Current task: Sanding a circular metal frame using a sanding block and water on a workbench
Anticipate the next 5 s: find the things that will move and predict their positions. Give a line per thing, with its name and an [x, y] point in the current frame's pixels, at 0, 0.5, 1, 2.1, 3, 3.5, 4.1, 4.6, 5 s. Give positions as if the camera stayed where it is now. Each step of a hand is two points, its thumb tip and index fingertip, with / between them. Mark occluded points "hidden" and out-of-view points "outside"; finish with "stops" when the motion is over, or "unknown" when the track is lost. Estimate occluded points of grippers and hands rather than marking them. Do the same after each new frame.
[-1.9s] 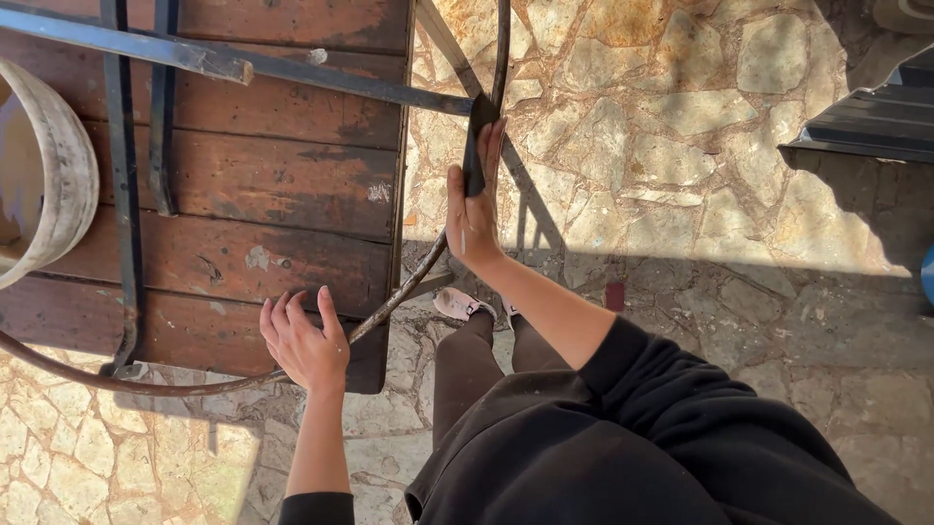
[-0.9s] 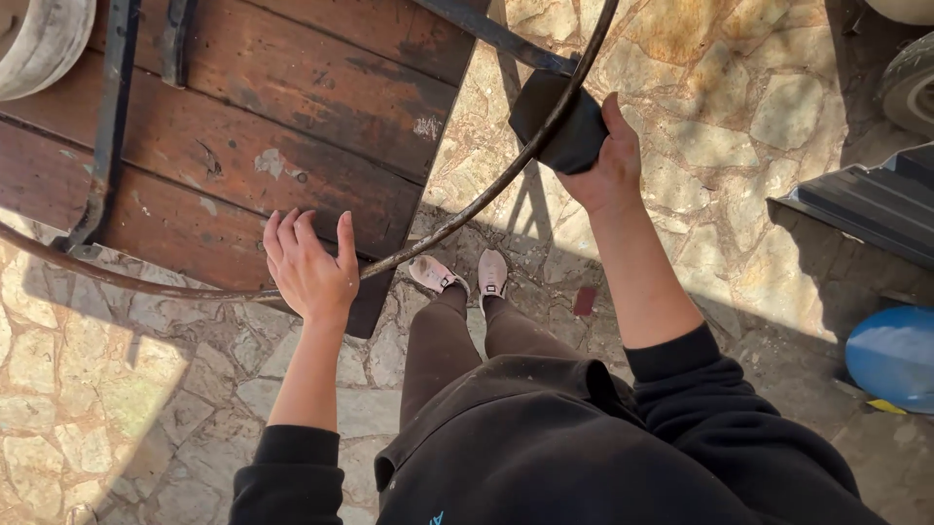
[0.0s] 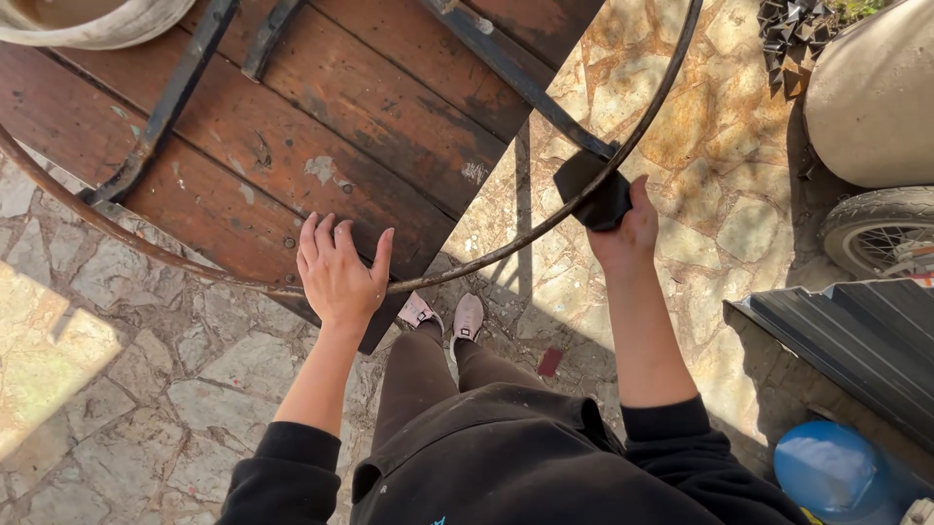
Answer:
black sanding pad: [593, 191] [607, 166] [594, 172] [585, 190] [581, 179] [560, 220] [563, 198] [521, 239] [526, 243]
left hand: [392, 233]/[348, 226] [390, 233]/[351, 227] [390, 230]/[352, 227] [395, 233]/[374, 209] [382, 233]/[361, 204] [379, 229]/[364, 199] [389, 239]/[374, 208] stops
right hand: [644, 179]/[605, 163] [577, 159]/[627, 149] [563, 175]/[609, 146] [537, 196]/[575, 166] [551, 213]/[584, 201] [521, 235]/[549, 243] [540, 207]/[544, 173] [491, 253]/[502, 214] [494, 256]/[510, 219]

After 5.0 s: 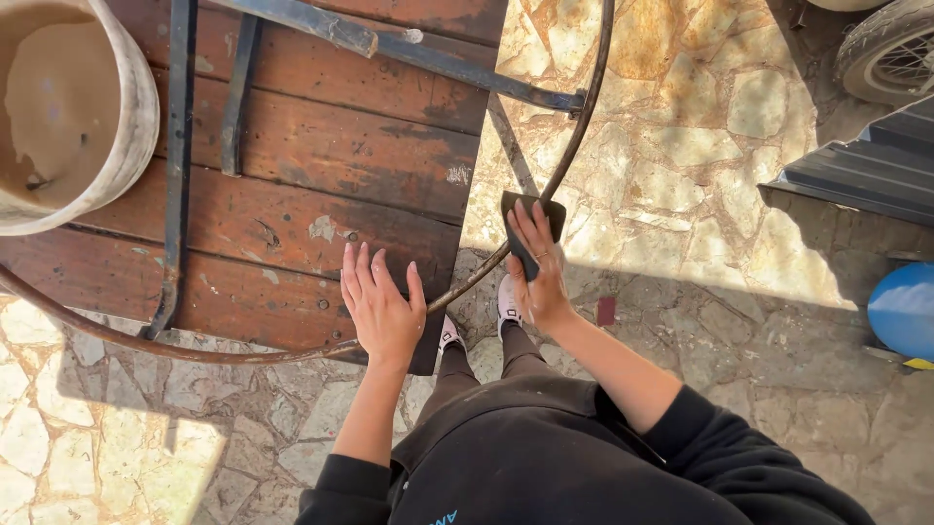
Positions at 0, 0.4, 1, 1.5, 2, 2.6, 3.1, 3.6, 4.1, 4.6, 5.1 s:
black sanding pad: [531, 230] [550, 184] [557, 174] [573, 190] [583, 181] [591, 158] [562, 167] [558, 202] [568, 174] [558, 166] [535, 196]
right hand: [507, 254]/[508, 214] [533, 201]/[564, 162] [536, 190]/[573, 152] [615, 181]/[578, 161] [631, 155]/[591, 157] [636, 117]/[592, 132] [593, 136]/[557, 141] [603, 173]/[565, 177] [543, 164]/[570, 139] [535, 167]/[576, 134] [501, 200]/[543, 164]

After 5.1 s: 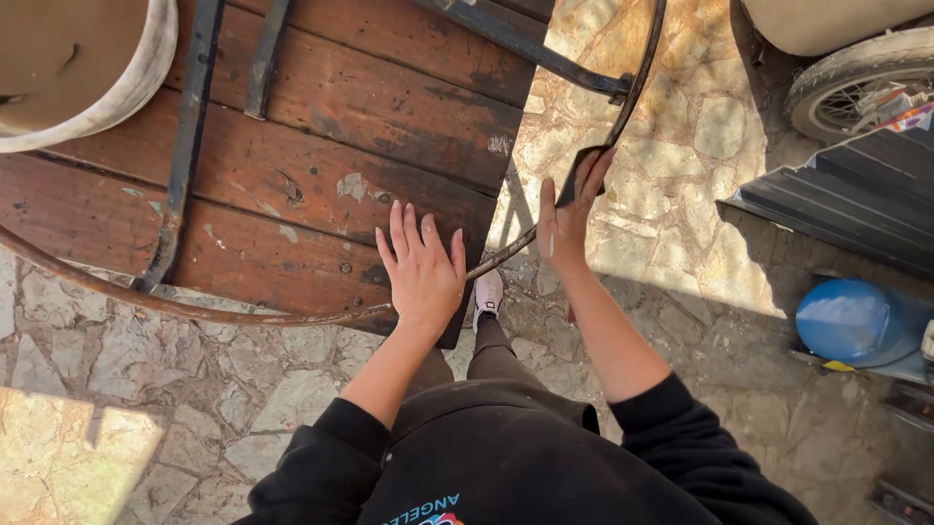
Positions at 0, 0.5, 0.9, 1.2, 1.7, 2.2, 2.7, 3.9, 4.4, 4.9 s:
black sanding pad: [582, 175] [607, 148] [588, 165] [562, 209] [546, 231] [534, 234] [558, 203] [545, 218] [537, 255] [604, 167]
left hand: [458, 233]/[427, 219] [458, 236]/[436, 218] [455, 239]/[435, 217] [447, 241]/[435, 216] [439, 241]/[432, 216] stops
right hand: [547, 176]/[594, 145] [575, 146]/[617, 116] [558, 169]/[598, 138] [526, 219]/[563, 181] [505, 243]/[551, 189] [501, 257]/[506, 220] [524, 230]/[561, 250] [518, 240]/[524, 228] [505, 280]/[498, 241] [587, 180]/[617, 147]

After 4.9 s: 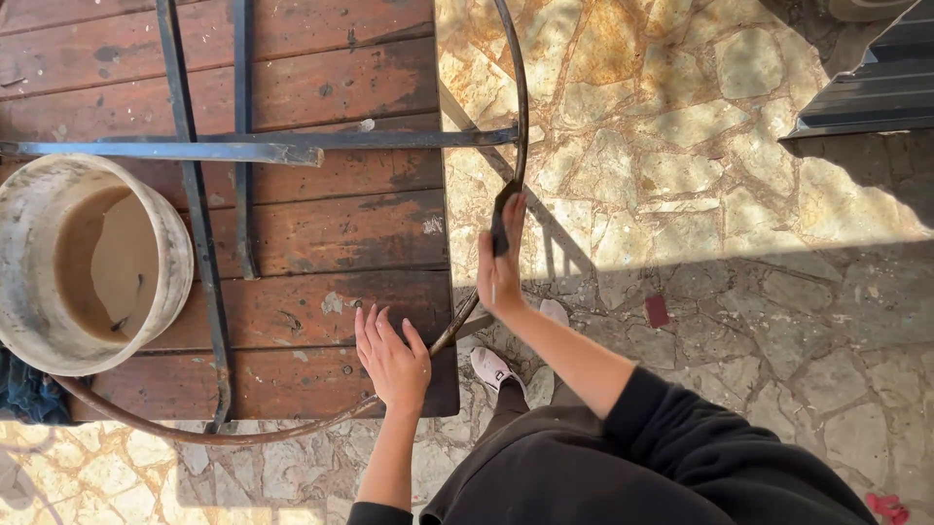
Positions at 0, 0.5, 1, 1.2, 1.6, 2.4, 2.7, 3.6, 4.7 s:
black sanding pad: [504, 217] [532, 193] [527, 173] [525, 178] [532, 196] [524, 236] [508, 254] [469, 321] [476, 262]
left hand: [404, 325]/[388, 311] [402, 322]/[391, 312] [402, 323]/[391, 315] [401, 320]/[389, 313] [404, 321]/[389, 314] [406, 317]/[384, 308] [414, 317]/[392, 305] [415, 337]/[406, 319] [417, 335]/[405, 317]
right hand: [489, 236]/[511, 194] [563, 171]/[530, 167] [555, 135]/[526, 146] [555, 144]/[527, 159] [558, 158]/[528, 173] [553, 205]/[524, 216] [539, 224]/[514, 237] [499, 293]/[478, 313] [505, 233]/[480, 249]

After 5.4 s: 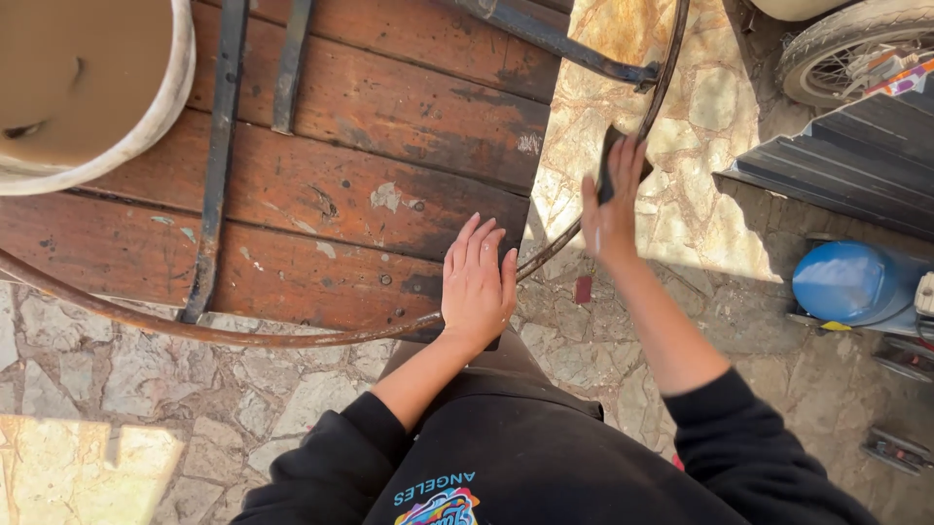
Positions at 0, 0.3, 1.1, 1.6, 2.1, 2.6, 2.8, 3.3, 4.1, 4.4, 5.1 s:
black sanding pad: [619, 162] [646, 123] [643, 115] [584, 232] [584, 233] [603, 213] [494, 302] [620, 177] [655, 134] [656, 129] [643, 158]
left hand: [515, 253]/[503, 233] [510, 253]/[502, 233] [513, 249]/[500, 229] [517, 251]/[496, 228] [400, 259]/[389, 239] [399, 259]/[388, 236] [401, 259]/[390, 236] [407, 260]/[395, 238] stops
right hand: [589, 169]/[622, 135] [615, 126]/[641, 94] [614, 123]/[647, 82] [551, 260]/[563, 206] [549, 260]/[568, 210] [566, 230]/[585, 186] [463, 337]/[469, 287] [589, 196]/[627, 145] [704, 126]/[678, 112] [702, 115]/[679, 105] [691, 149]/[664, 142]

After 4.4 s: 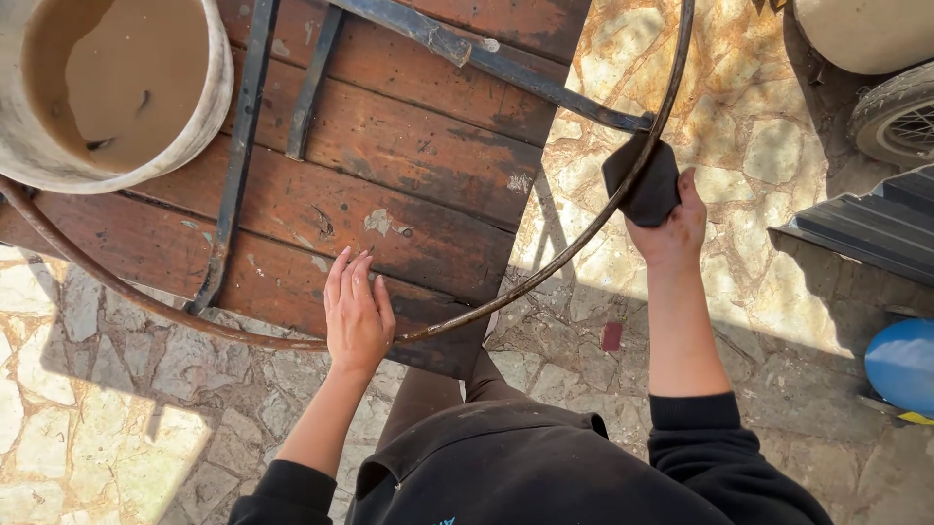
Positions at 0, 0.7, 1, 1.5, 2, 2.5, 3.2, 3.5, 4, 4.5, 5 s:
black sanding pad: [641, 179] [627, 207] [624, 218] [638, 186] [634, 199] [620, 222] [571, 273] [562, 281] [536, 293] [491, 303] [461, 326]
left hand: [379, 279]/[370, 258] [381, 278]/[375, 259] [382, 279]/[376, 261] [382, 281]/[377, 264] [381, 279]/[375, 262] [379, 282]/[374, 264] [380, 280]/[374, 265] [381, 281]/[376, 263] [382, 283]/[380, 264] [396, 295]/[397, 273] [399, 301]/[406, 278]
right hand: [689, 169]/[663, 157] [677, 202]/[648, 193] [671, 206]/[641, 200] [688, 165]/[653, 156] [682, 176]/[652, 174] [667, 206]/[632, 199] [615, 252]/[585, 255] [606, 263]/[575, 263] [582, 287]/[555, 285] [533, 301]/[508, 300] [501, 326]/[479, 325]

